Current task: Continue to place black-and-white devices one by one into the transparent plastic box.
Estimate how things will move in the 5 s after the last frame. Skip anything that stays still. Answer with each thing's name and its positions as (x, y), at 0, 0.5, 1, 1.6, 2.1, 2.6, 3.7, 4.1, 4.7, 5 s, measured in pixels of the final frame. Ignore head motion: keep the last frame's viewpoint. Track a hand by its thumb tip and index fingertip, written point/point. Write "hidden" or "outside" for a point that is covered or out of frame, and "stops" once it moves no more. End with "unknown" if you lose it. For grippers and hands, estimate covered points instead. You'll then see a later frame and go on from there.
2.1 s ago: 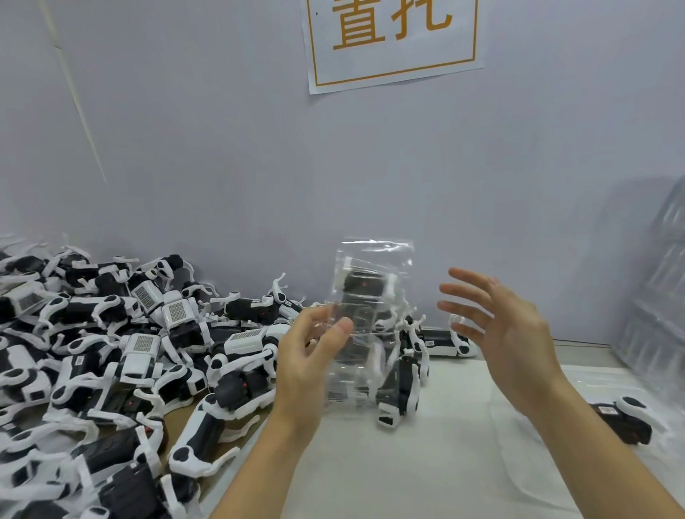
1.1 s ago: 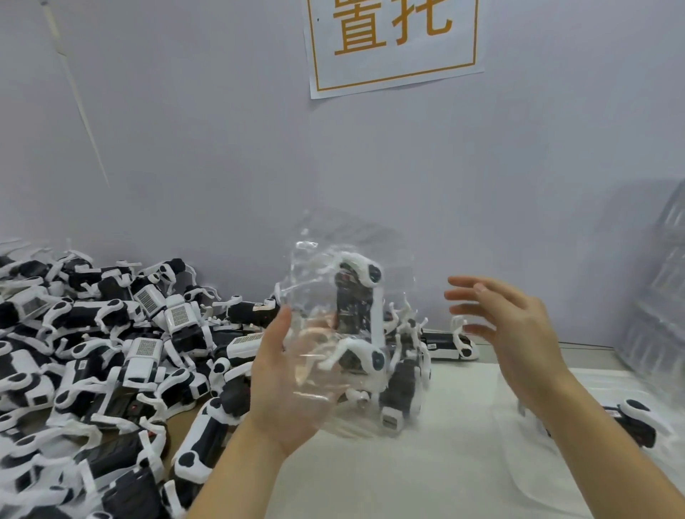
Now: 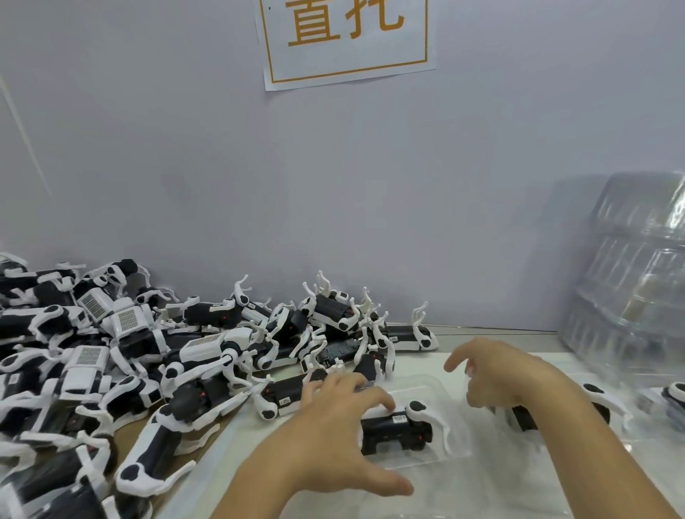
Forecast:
black-and-white robot dog device: (392, 431) (405, 435) (423, 433) (490, 404) (531, 407) (522, 405) stops
clear plastic tray: (401, 447) (410, 457) (425, 454) (495, 433) (529, 438) (519, 429) stops
black-and-white robot dog device: (530, 415) (530, 415) (530, 415) (665, 390) outside (675, 386) stops
clear plastic tray: (530, 444) (530, 444) (530, 444) (673, 426) outside stops
stack of clear plastic trays: (644, 205) (644, 205) (644, 205) (644, 205) (644, 205) (644, 205) outside (681, 194) (463, 229) (504, 296)
left hand: (410, 488)/(400, 402) (337, 365)/(309, 402) (358, 384)/(343, 412) (445, 379)/(427, 391) (474, 376)/(467, 389) (452, 378)/(451, 388) (425, 364)/(431, 365) (425, 368)/(431, 365) (415, 366)/(425, 363) (412, 363)/(412, 341)
right hand: (480, 387)/(444, 367) (459, 377)/(439, 352) (479, 347)/(441, 332) (503, 337)/(465, 320) (513, 332)/(475, 314) (522, 320)/(491, 303) (573, 212)/(621, 161) (622, 236)/(635, 185) (451, 273)/(461, 208) (470, 316)/(467, 276)

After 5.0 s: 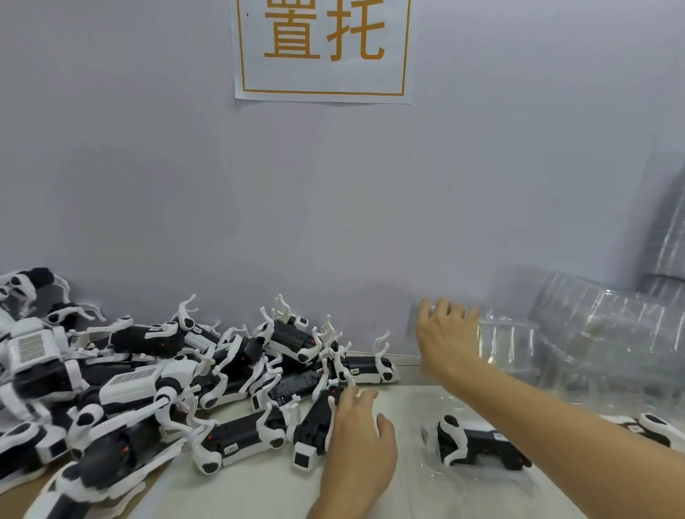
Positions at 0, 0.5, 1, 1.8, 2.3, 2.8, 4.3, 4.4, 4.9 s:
stack of clear plastic trays: (482, 342) (475, 377) stops
stack of clear plastic trays: (610, 323) (610, 323) (624, 332) (605, 323) (635, 290) (487, 303) (481, 321) stops
stack of clear plastic trays: (610, 385) (610, 385) (610, 385) (610, 385) (610, 385) (610, 385) (595, 380) (596, 379) (601, 326)
left hand: (377, 403)/(377, 378) (379, 406)/(385, 392) (376, 406)/(389, 400) (377, 406)/(390, 402) (381, 409)/(396, 405) stops
right hand: (434, 351)/(432, 309) (416, 325)/(426, 307) (538, 364)/(563, 272) (535, 324)/(538, 258) (555, 317)/(559, 256) (413, 333)/(401, 282) (548, 376)/(544, 349) (537, 385)/(543, 362) (572, 314)/(591, 309)

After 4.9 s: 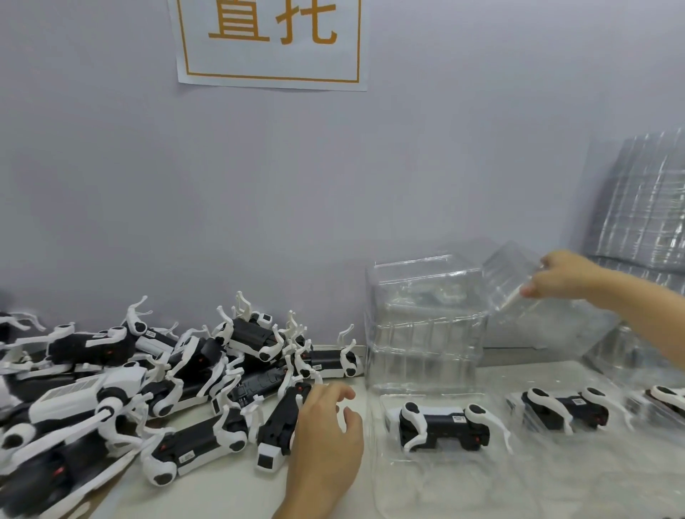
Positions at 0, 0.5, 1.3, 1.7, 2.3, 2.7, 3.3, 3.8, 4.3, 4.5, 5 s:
stack of clear plastic trays: (548, 305) (457, 219) (445, 270) stops
clear plastic tray: hidden hidden (430, 174) (364, 181) (290, 331) (294, 386) (272, 422) (260, 419) (230, 410) (222, 461) (281, 478)
clear plastic tray: hidden hidden (435, 168) (370, 174) (294, 328) (296, 385) (273, 426) (298, 409) (407, 338) (394, 326) (373, 344)
left hand: (348, 403)/(360, 397) (347, 399)/(359, 385) (349, 399)/(361, 389) (311, 374)/(333, 367) (213, 400)/(229, 383) (210, 423)/(233, 424) (245, 372)/(258, 380) (211, 367)/(221, 380) (117, 421)/(115, 429) (107, 380)/(136, 395) (212, 413)/(207, 411)
right hand: (524, 295)/(541, 290) (436, 211)/(454, 196) (388, 182)/(420, 184) (388, 162)/(371, 188) (379, 304)/(340, 314) (361, 302)/(319, 348) (284, 329)/(261, 362) (328, 314)/(298, 345) (472, 290)/(454, 297) (429, 282)/(398, 295) (388, 291)/(361, 300)

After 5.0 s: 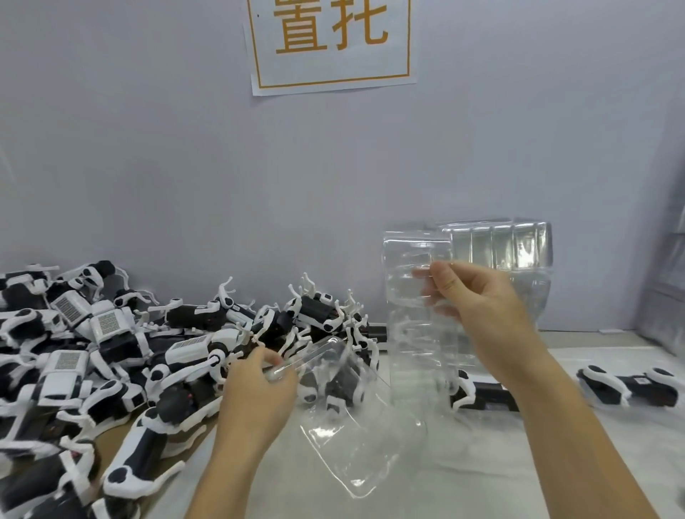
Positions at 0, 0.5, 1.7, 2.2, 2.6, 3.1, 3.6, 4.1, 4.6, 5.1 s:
clear plastic tray: (348, 417) (349, 418) (336, 449) (338, 450) (337, 458) (330, 461) (324, 468) (327, 465) (345, 448) (345, 448)
clear plastic tray: (423, 305) (424, 293) (433, 287) (363, 242) (462, 190) (488, 224) stops
black-and-white robot dog device: (348, 380) (348, 380) (348, 380) (348, 380) (348, 380) (348, 380) (348, 380) (346, 360) (366, 315) (358, 323)
left hand: (293, 363)/(289, 362) (294, 381)/(280, 376) (294, 401)/(266, 395) (298, 393)/(292, 391) (301, 391)/(288, 375) (306, 389)/(291, 385) (294, 396)/(283, 399) (293, 399)/(281, 401) (276, 370)/(269, 377) (303, 355)/(294, 316)
right hand: (436, 263)/(413, 272) (447, 251)/(416, 267) (465, 239)/(435, 252) (360, 233)/(357, 227) (425, 169)/(433, 167) (452, 210)/(449, 188) (351, 333)/(353, 318) (369, 334)/(372, 358) (383, 260)/(370, 270) (375, 270)/(360, 280)

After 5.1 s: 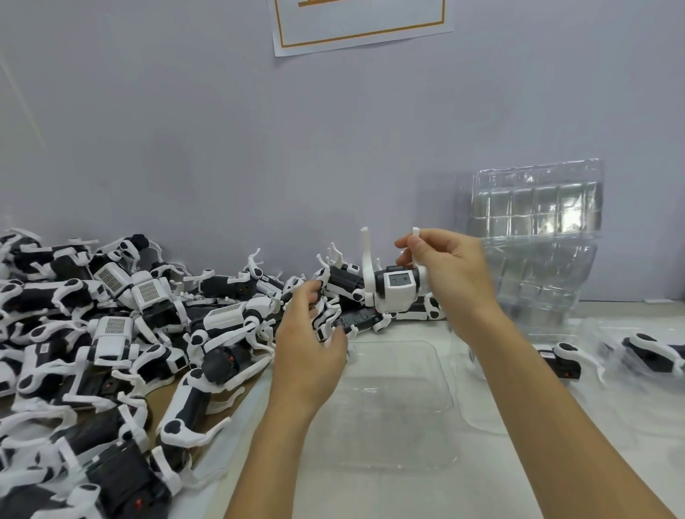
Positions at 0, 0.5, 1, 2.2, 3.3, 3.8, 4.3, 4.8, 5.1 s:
black-and-white robot dog device: (396, 287) (380, 295) (375, 275) (356, 364) (356, 380) (357, 382) (377, 382) stops
left hand: (337, 320)/(328, 283) (372, 312)/(371, 287) (377, 328)/(389, 286) (312, 366)/(327, 345) (335, 368)/(329, 346) (339, 352)/(331, 338) (345, 356)/(346, 364) stops
right hand: (411, 235)/(396, 245) (386, 249)/(371, 253) (358, 270)/(368, 263) (350, 369)/(343, 343) (355, 379)/(339, 364) (355, 381)/(337, 367) (398, 345)/(398, 340) (399, 368)/(405, 356) (394, 362)/(404, 355)

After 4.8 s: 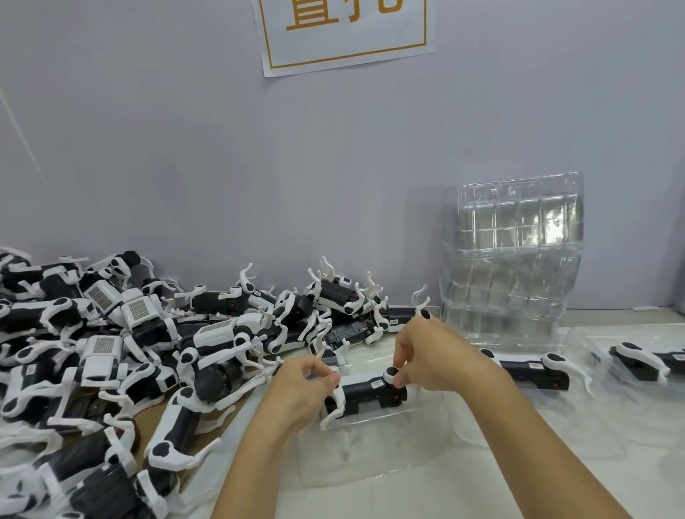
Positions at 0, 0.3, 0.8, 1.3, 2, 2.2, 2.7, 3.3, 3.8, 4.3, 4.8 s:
black-and-white robot dog device: (527, 372) (527, 372) (527, 372) (527, 372) (562, 378) (569, 376) (633, 366) outside (680, 365) stops
clear plastic tray: (537, 401) (537, 401) (537, 401) (537, 401) (574, 406) (581, 404) (637, 390) (676, 393) (665, 388) stops
black-and-white robot dog device: (652, 363) (652, 363) (652, 363) (652, 363) (672, 362) (678, 360) hidden hidden hidden hidden hidden
clear plastic tray: (644, 388) (644, 388) (644, 388) (644, 388) (665, 388) (673, 385) hidden hidden hidden hidden hidden
clear plastic tray: (371, 426) (371, 424) (373, 421) (373, 421) (408, 418) (423, 416) (474, 403) (535, 404) (553, 399) stops
black-and-white robot dog device: (367, 395) (367, 393) (369, 390) (369, 390) (406, 390) (421, 388) (471, 376) (559, 377) (557, 371) stops
left hand: (336, 374)/(335, 380) (335, 369)/(334, 376) (323, 357)/(311, 358) (316, 358)/(301, 380) (346, 365)/(345, 383) (360, 367)/(363, 369) (433, 371)/(426, 367) (463, 412)/(478, 366) (461, 404)/(477, 383) (428, 371)/(456, 363) (381, 347)/(400, 334)
right hand: (390, 382)/(396, 369) (385, 375)/(394, 368) (457, 351)/(420, 336) (447, 332)/(421, 326) (428, 330)/(414, 333) (430, 330)/(415, 332) (443, 320)/(422, 324) (435, 315)/(414, 320) (436, 311)/(413, 312) (438, 278)/(421, 272) (450, 200)/(476, 179)

